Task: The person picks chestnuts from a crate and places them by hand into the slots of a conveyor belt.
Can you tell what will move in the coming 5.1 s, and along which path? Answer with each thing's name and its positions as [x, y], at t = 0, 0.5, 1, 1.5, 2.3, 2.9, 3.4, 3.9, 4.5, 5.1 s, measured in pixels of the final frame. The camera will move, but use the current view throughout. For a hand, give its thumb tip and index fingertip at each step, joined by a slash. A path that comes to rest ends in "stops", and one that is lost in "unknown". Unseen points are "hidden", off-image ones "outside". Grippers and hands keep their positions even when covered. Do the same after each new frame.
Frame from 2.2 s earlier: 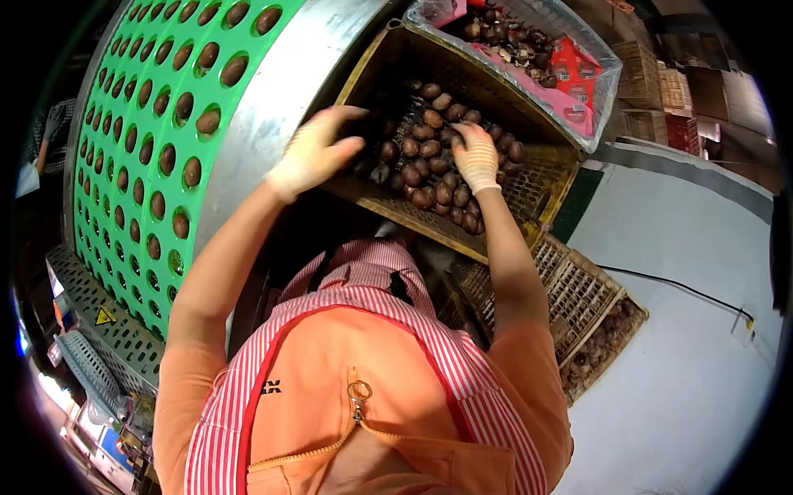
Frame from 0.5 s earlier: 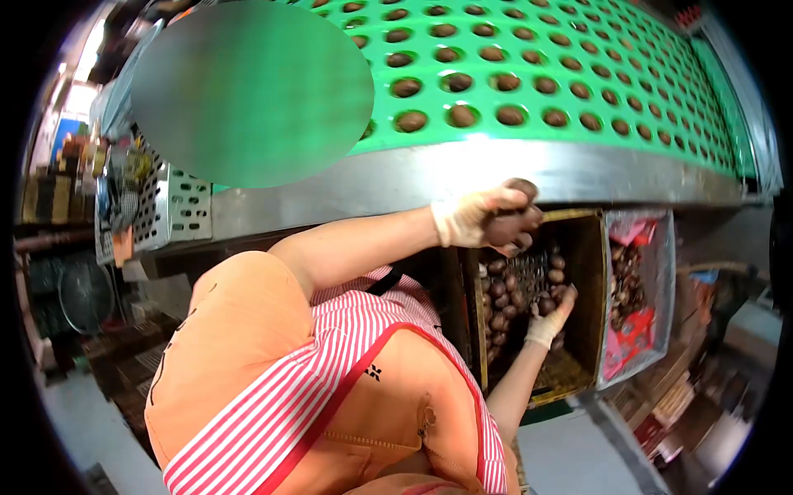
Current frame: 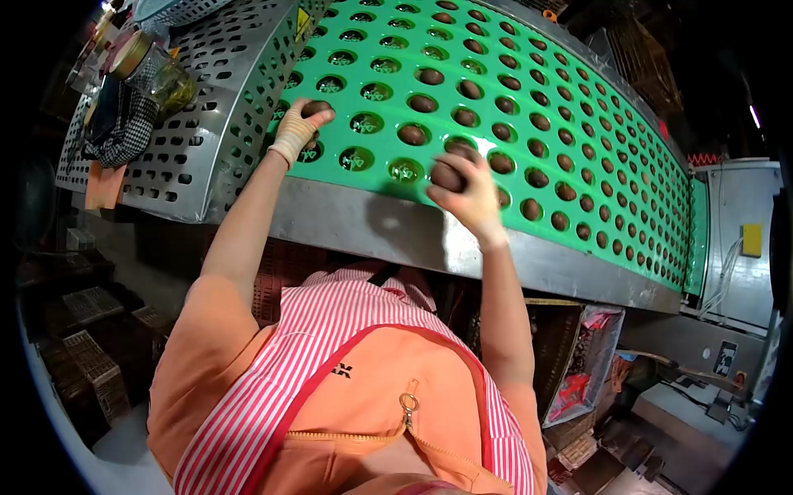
handful of brown chestnuts: [316, 113] [334, 86] hidden hidden hidden hidden hidden hidden hidden hidden
handful of brown chestnuts: [452, 170] [383, 94] hidden hidden hidden hidden hidden hidden hidden hidden
handful of brown chestnuts: hidden hidden hidden hidden hidden hidden [497, 346] [510, 356] [392, 159] [295, 143]
handful of brown chestnuts: hidden hidden hidden hidden hidden hidden [504, 354] [507, 360] [560, 332] [457, 125]
left hand: [334, 114]/[320, 105] [342, 95]/[330, 82] [355, 63]/[360, 49] [370, 73]/[378, 61] [456, 94]/[463, 67] [485, 341]/[497, 346] [482, 352]/[493, 349] [502, 360]/[516, 354] [406, 180]/[403, 150] [307, 137]/[300, 128]
right hand: [429, 191]/[440, 158] [374, 100]/[382, 94] [386, 103]/[390, 84] [392, 184]/[384, 160] [513, 374]/[518, 372] [484, 356]/[495, 348] [490, 354]/[504, 346] [501, 346]/[508, 346] [578, 336]/[572, 320] [435, 136]/[449, 103]

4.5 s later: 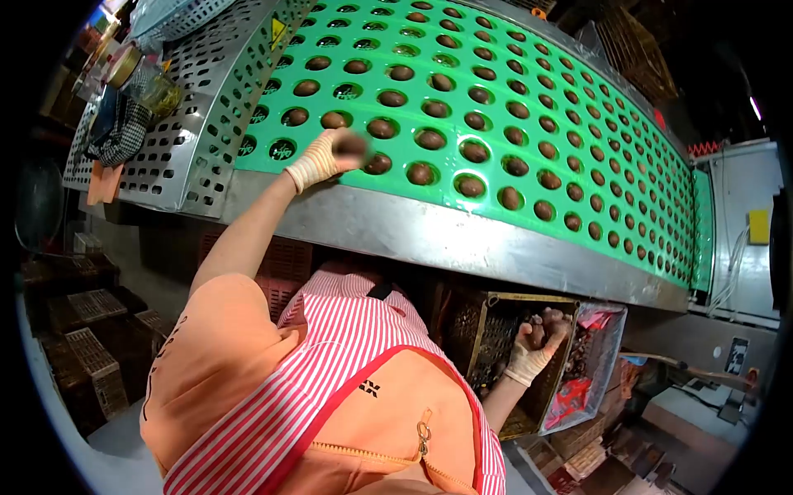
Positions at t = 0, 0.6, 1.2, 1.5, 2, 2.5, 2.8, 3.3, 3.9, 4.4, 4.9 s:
handful of brown chestnuts: [351, 148] [269, 142] [272, 108] [339, 32] hidden hidden hidden hidden hidden hidden hidden
handful of brown chestnuts: [545, 328] [411, 110] [398, 48] hidden hidden hidden hidden hidden hidden hidden hidden
left hand: [363, 167]/[363, 140] [278, 136]/[274, 128] [269, 95]/[280, 95] [345, 28]/[348, 24] [386, 80]/[393, 68] [447, 175]/[465, 172] [537, 139]/[528, 126] [545, 161]/[560, 149] [547, 343]/[558, 340] [522, 335]/[536, 342] [513, 333]/[523, 334]
right hand: [565, 332]/[560, 314] [391, 123]/[402, 90] [390, 58]/[388, 41] [437, 58]/[444, 50] [564, 200]/[568, 196] [512, 203]/[514, 193] [491, 249]/[503, 237] [524, 408]/[525, 408] [515, 377]/[527, 381] [527, 380]/[530, 379] [513, 354]/[520, 359]

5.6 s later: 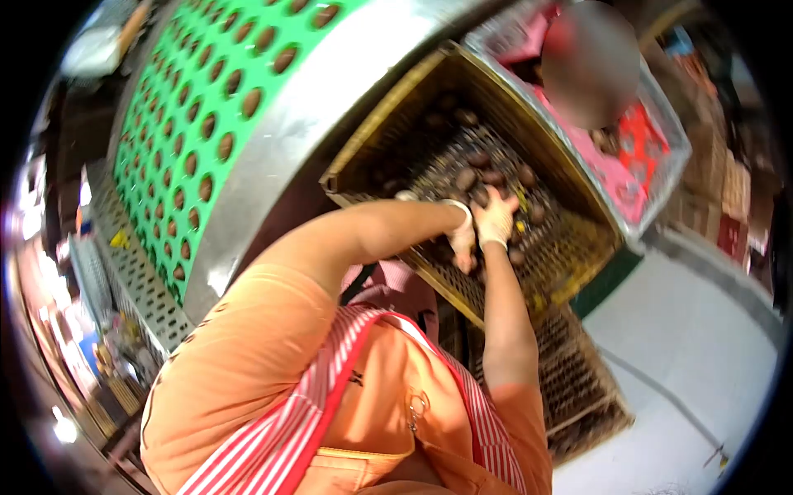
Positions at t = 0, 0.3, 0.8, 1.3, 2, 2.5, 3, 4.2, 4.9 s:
handful of brown chestnuts: hidden hidden [289, 206] [171, 270] [187, 265] [189, 295] [178, 276] [204, 227] hidden
handful of brown chestnuts: [493, 197] [505, 196] [433, 177] [198, 198] [223, 167] [190, 236] [183, 226] [211, 210] hidden
left hand: [460, 273]/[462, 261] [458, 274]/[464, 264] [272, 162]/[287, 179] [167, 272]/[168, 260] [184, 263]/[180, 264] [179, 298]/[187, 283] [174, 277]/[179, 262] [209, 236]/[206, 228] [210, 210]/[203, 203]
right hand: [472, 203]/[488, 186] [497, 186]/[513, 182] [442, 163]/[426, 158] [177, 201]/[200, 170] [203, 167]/[224, 139] [196, 256]/[189, 232] [192, 237]/[177, 227] [213, 214]/[207, 210] [245, 269]/[242, 261]

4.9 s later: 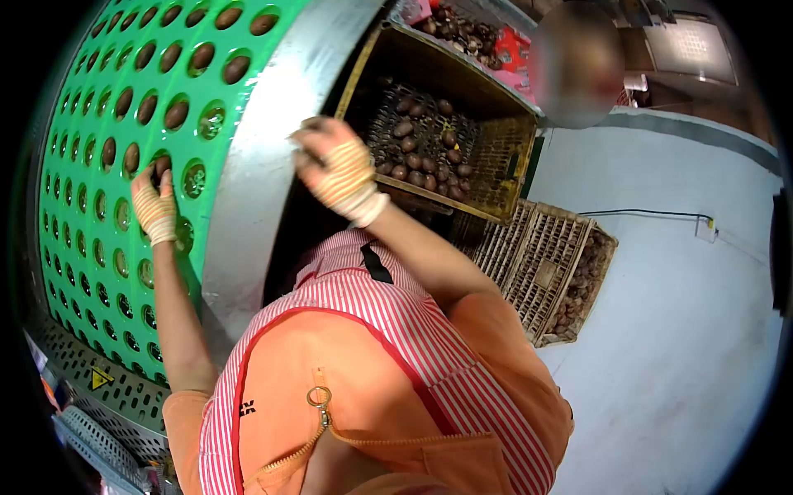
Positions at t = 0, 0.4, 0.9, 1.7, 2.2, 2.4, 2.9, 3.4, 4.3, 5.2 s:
handful of brown chestnuts: hidden hidden [411, 125] [434, 93] [155, 288] [159, 267] hidden hidden hidden hidden
handful of brown chestnuts: hidden hidden [448, 133] [445, 113] [217, 129] [159, 204] hidden hidden hidden hidden
left hand: [166, 172]/[153, 165] [376, 102]/[371, 82] [407, 148]/[418, 136] [447, 109]/[432, 86] [175, 285]/[148, 273] [178, 273]/[156, 256] [108, 244]/[97, 241] [127, 239]/[119, 230] [137, 191]/[121, 201] [469, 107]/[482, 99]
right hand: [300, 157]/[296, 139] [461, 145]/[472, 130] [444, 141]/[449, 121] [435, 118]/[442, 102] [246, 153]/[201, 135] [187, 208]/[160, 211] [117, 181]/[95, 177] [122, 182]/[107, 182] [531, 59]/[530, 55] [476, 125]/[474, 105]

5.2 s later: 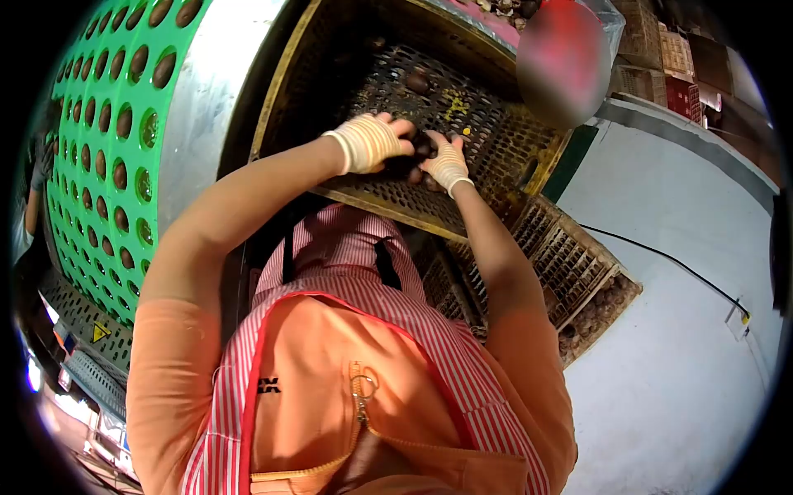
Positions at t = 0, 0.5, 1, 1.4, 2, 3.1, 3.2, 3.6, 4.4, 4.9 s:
handful of brown chestnuts: hidden hidden [371, 122] [374, 125] [235, 166] [128, 293] [120, 295] [129, 289] hidden hidden
handful of brown chestnuts: hidden [409, 139] [425, 121] [477, 142] [412, 154] [104, 158] hidden hidden hidden hidden
handful of brown chestnuts: hidden hidden hidden hidden hidden hidden hidden hidden [452, 173] [442, 146]
left hand: [379, 167]/[406, 149] [370, 166]/[389, 144] [340, 158]/[377, 138] [346, 154]/[376, 145] [229, 175]/[270, 133] [119, 286]/[119, 278] [118, 293]/[111, 289] [134, 292]/[126, 288] [136, 227]/[119, 216] [345, 148]/[345, 124]
right hand: [420, 164]/[429, 132] [417, 158]/[402, 131] [413, 128]/[427, 100] [507, 135]/[472, 115] [476, 163]/[400, 104] [125, 160]/[97, 167] [146, 142]/[123, 147] [142, 229]/[137, 226] [453, 140]/[481, 127] [428, 159]/[437, 138]

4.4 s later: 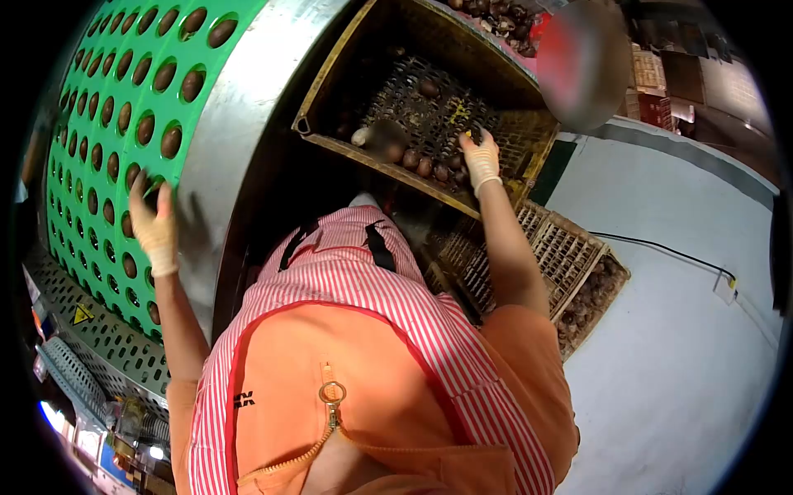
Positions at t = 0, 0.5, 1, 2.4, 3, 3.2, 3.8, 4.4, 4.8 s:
pale whitish chestnut: [361, 136] hidden hidden [414, 104] [139, 293] [109, 309] [112, 291] stops
handful of brown chestnuts: [458, 166] [448, 145] [440, 140] [459, 120] [108, 236] [81, 272] [87, 258] hidden hidden
left hand: [163, 182]/[145, 171] [366, 140]/[364, 122] [376, 145]/[366, 131] [404, 126]/[412, 105] [147, 299]/[133, 291] [116, 310]/[106, 311] [90, 269]/[88, 265] [119, 300]/[116, 299] [140, 296]/[128, 293]
right hand: [461, 136]/[482, 128] [436, 157]/[443, 139] [433, 142]/[452, 127] [482, 105]/[463, 99] [131, 227]/[125, 187] [102, 262]/[80, 251] [95, 245]/[87, 256] [89, 248]/[78, 249] [128, 223]/[116, 213]

